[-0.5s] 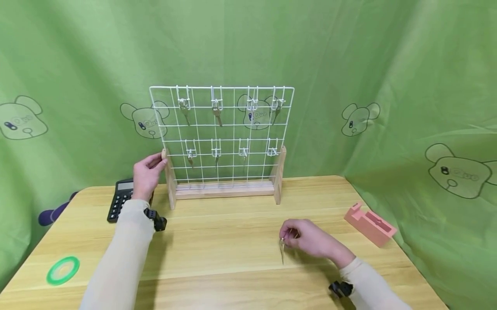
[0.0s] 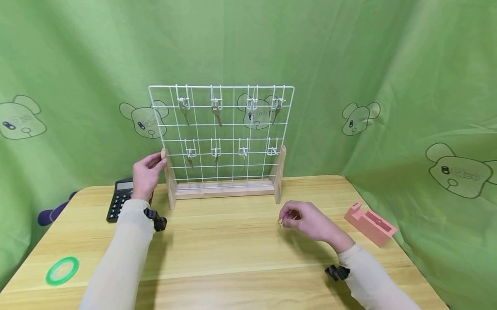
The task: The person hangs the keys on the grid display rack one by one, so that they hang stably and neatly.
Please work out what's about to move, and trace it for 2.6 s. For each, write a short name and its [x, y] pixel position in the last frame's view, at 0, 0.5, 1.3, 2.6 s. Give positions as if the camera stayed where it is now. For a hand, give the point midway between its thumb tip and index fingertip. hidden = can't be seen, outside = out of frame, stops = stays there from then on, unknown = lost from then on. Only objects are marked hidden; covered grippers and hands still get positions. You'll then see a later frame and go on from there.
silver key on a ring: [281, 223] [278, 208] [279, 184] [278, 161]
right hand: [293, 220] [291, 201] [293, 177] [292, 154]

